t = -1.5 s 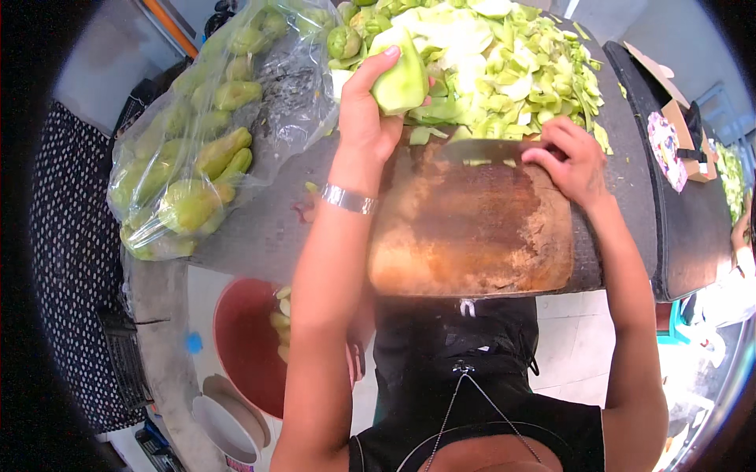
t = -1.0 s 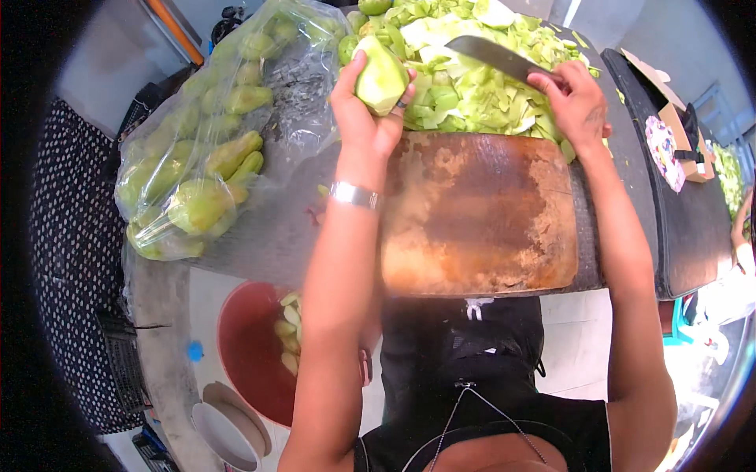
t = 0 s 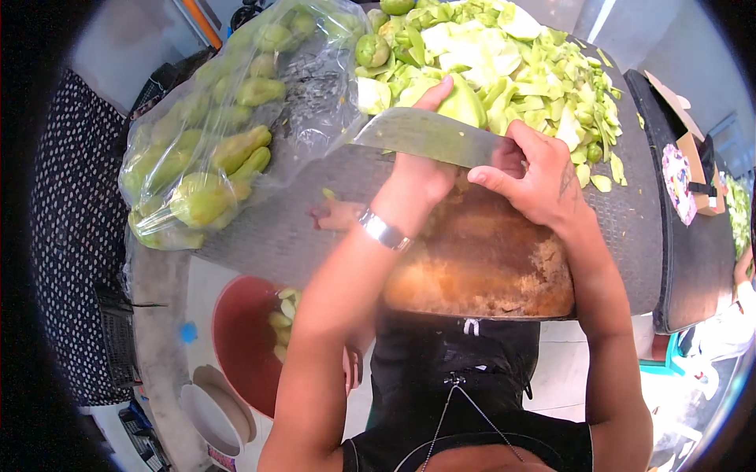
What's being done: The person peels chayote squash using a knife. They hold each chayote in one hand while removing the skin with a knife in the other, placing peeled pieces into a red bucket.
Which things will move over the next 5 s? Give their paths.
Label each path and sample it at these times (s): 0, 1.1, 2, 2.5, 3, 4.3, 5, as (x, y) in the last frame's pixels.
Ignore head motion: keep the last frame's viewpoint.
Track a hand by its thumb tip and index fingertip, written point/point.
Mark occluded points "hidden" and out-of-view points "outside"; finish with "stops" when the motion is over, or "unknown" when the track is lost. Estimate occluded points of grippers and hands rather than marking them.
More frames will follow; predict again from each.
large knife with red handle: (467, 145) (503, 139) (490, 138) (510, 129) (556, 95) (501, 133) (585, 106)
peeled pale green chayote: (449, 100) (467, 122) (462, 141) (466, 137) (464, 118) (459, 134) (453, 120)
right hand: (470, 175)/(513, 160) (499, 171)/(538, 160) (494, 158)/(525, 165) (505, 150)/(534, 159) (561, 104)/(570, 150) (493, 162)/(528, 153) (596, 93)/(577, 136)

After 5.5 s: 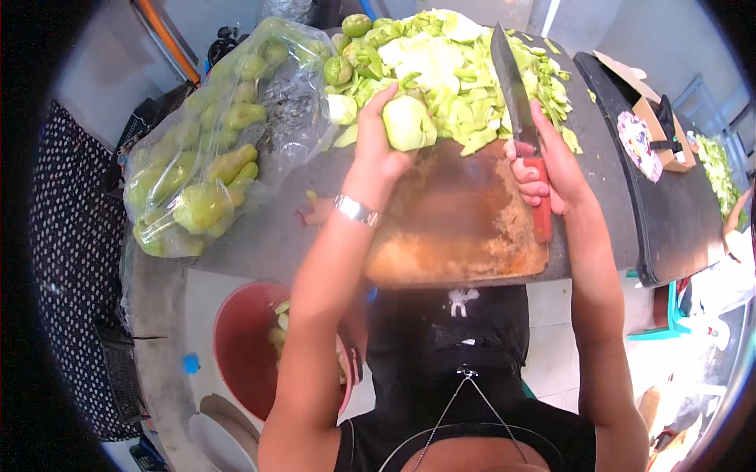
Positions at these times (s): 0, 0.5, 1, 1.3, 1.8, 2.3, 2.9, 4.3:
large knife with red handle: (523, 127) (509, 132) (498, 175) (503, 184) (500, 191) (491, 174) (486, 222) (537, 189)
peeled pale green chayote: (409, 123) (384, 159) (450, 165) (454, 168) (459, 181) (477, 204) (463, 236) (469, 195)
left hand: (391, 86)/(411, 93) (353, 126)/(382, 117) (424, 128)/(451, 124) (429, 131)/(459, 129) (435, 142)/(462, 141) (368, 178)/(339, 158) (463, 267)/(460, 217) (460, 212)/(450, 191)
right hand: (538, 101)/(519, 159) (532, 103)/(493, 150) (513, 210)/(475, 244) (524, 217)/(480, 250) (517, 216)/(488, 258) (524, 188)/(529, 193) (503, 228)/(505, 221) (544, 199)/(532, 220)

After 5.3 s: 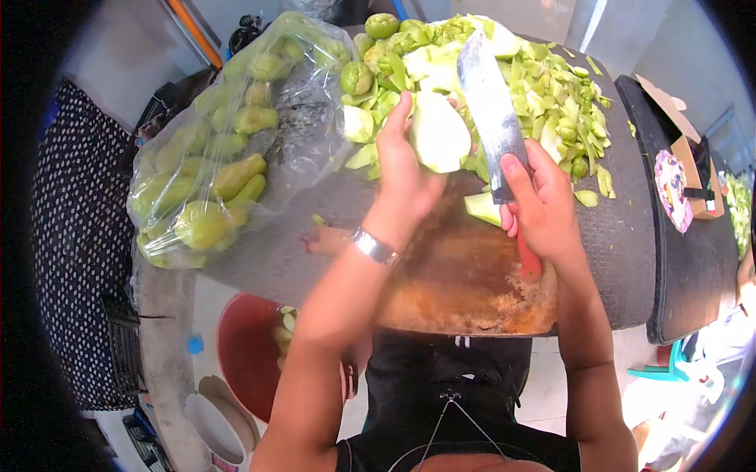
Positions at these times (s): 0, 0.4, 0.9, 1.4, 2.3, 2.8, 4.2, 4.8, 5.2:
large knife with red handle: (503, 144) (492, 152) (492, 153) (488, 159) (514, 152) (583, 129) (464, 195) (448, 175) (464, 154)
peeled pale green chayote: (438, 132) (438, 135) (441, 138) (457, 155) (459, 140) (446, 101) (469, 159) (445, 144) (424, 143)
left hand: (406, 95)/(452, 98) (406, 95)/(439, 91) (403, 96)/(440, 98) (417, 107)/(462, 107) (407, 106)/(456, 97) (394, 74)/(447, 56) (373, 129)/(471, 117) (399, 133)/(431, 110) (439, 141)/(451, 133)
right hand: (506, 159)/(499, 166) (497, 168)/(498, 173) (496, 172)/(498, 183) (484, 177)/(476, 167) (520, 159)/(513, 177) (563, 130)/(532, 151) (465, 225)/(485, 211) (471, 210)/(491, 142) (484, 195)/(479, 158)

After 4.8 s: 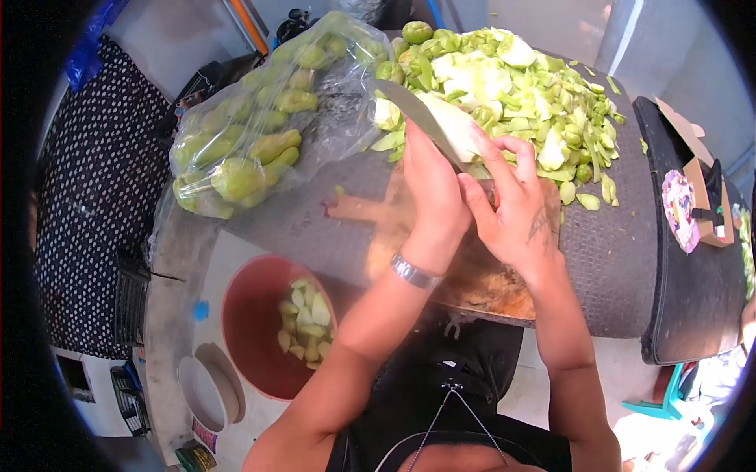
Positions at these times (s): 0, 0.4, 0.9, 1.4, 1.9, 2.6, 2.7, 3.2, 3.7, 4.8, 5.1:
large knife with red handle: (449, 151) (465, 137) (535, 140) (526, 167) (524, 176) (511, 210) (509, 213) (495, 224) (491, 232) (529, 211) (445, 230)
peeled pale green chayote: (449, 127) (432, 125) (443, 164) (252, 304) hidden hidden hidden hidden hidden hidden hidden
peeled chayote half: (496, 197) (496, 197) (496, 197) (498, 197) (487, 188) (449, 197) (451, 203) (449, 203) (465, 227) (402, 186) (423, 178)
left hand: (411, 114)/(441, 100) (443, 123)/(456, 120) (410, 128)/(456, 132) (245, 275)/(231, 271) (450, 196)/(449, 200) (422, 149)/(474, 152) (426, 157)/(472, 158) (418, 161)/(460, 152) (444, 184)/(496, 176) (347, 163)/(405, 150) (362, 153)/(427, 143)
right hand: (466, 183)/(487, 128) (479, 172)/(478, 142) (544, 123)/(522, 129) (511, 197)/(529, 184) (486, 203)/(493, 200) (513, 215)/(499, 219) (511, 222)/(498, 231) (496, 240)/(485, 248) (493, 243)/(478, 241) (517, 225)/(505, 244) (431, 263)/(469, 258)

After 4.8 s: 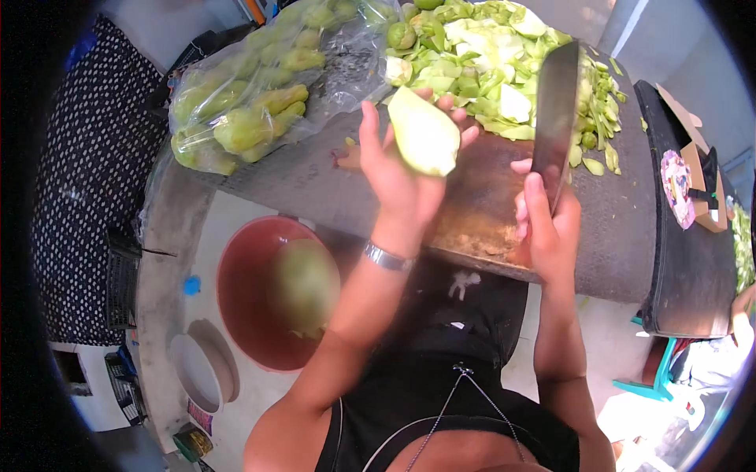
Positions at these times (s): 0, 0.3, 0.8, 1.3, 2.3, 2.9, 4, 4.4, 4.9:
large knife with red handle: (548, 159) (467, 174) (450, 179) (456, 175) (464, 172) (471, 142) (556, 108) stops
peeled chayote half: (423, 131) (443, 124) (444, 121) (450, 131) (466, 148) (443, 136) hidden hidden hidden
left hand: (370, 103)/(428, 94) (385, 95)/(451, 89) (381, 98)/(452, 83) (390, 107)/(456, 98) (403, 127)/(464, 108) (406, 104)/(455, 104) (337, 83)/(325, 85) (415, 36)/(385, 36) (326, 87)/(310, 91)
right hand: (538, 170)/(524, 191) (455, 205)/(488, 205) (447, 211)/(483, 201) (451, 201)/(475, 187) (466, 188)/(473, 163) (486, 172)/(487, 141) (557, 111)/(552, 114) (558, 118)/(556, 126) (557, 121)/(553, 130)

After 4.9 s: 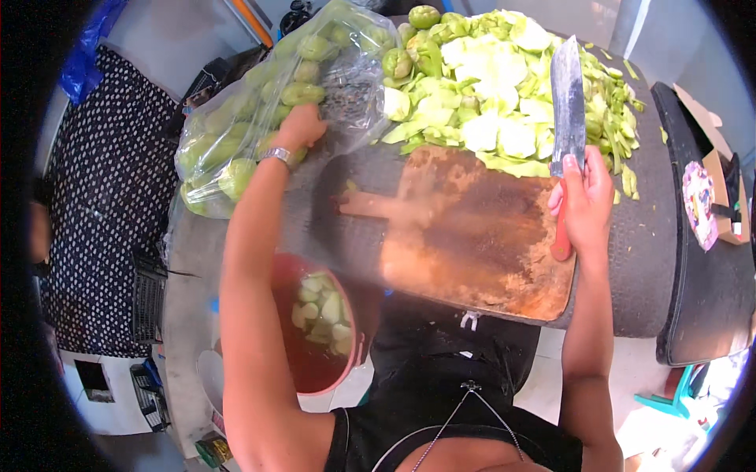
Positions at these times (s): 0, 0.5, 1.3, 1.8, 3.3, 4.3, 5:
large knife with red handle: (567, 147) (570, 151) (565, 150) (553, 152) (573, 213) (557, 161) (500, 157)
unpeeled yellow-green chayote: hidden hidden (288, 137) (385, 182) (417, 282) (465, 181) (493, 116)
left hand: (334, 120)/(320, 123) (320, 147)/(290, 133) (294, 160)/(289, 130) (370, 186)/(374, 139) (457, 258)/(420, 198) (483, 193)/(486, 151) (512, 163)/(501, 115)
right hand: (570, 156)/(565, 166) (571, 161)/(565, 168) (564, 161)/(561, 167) (553, 167)/(548, 172) (581, 229)/(586, 218) (540, 177)/(584, 191) (492, 181)/(538, 169)

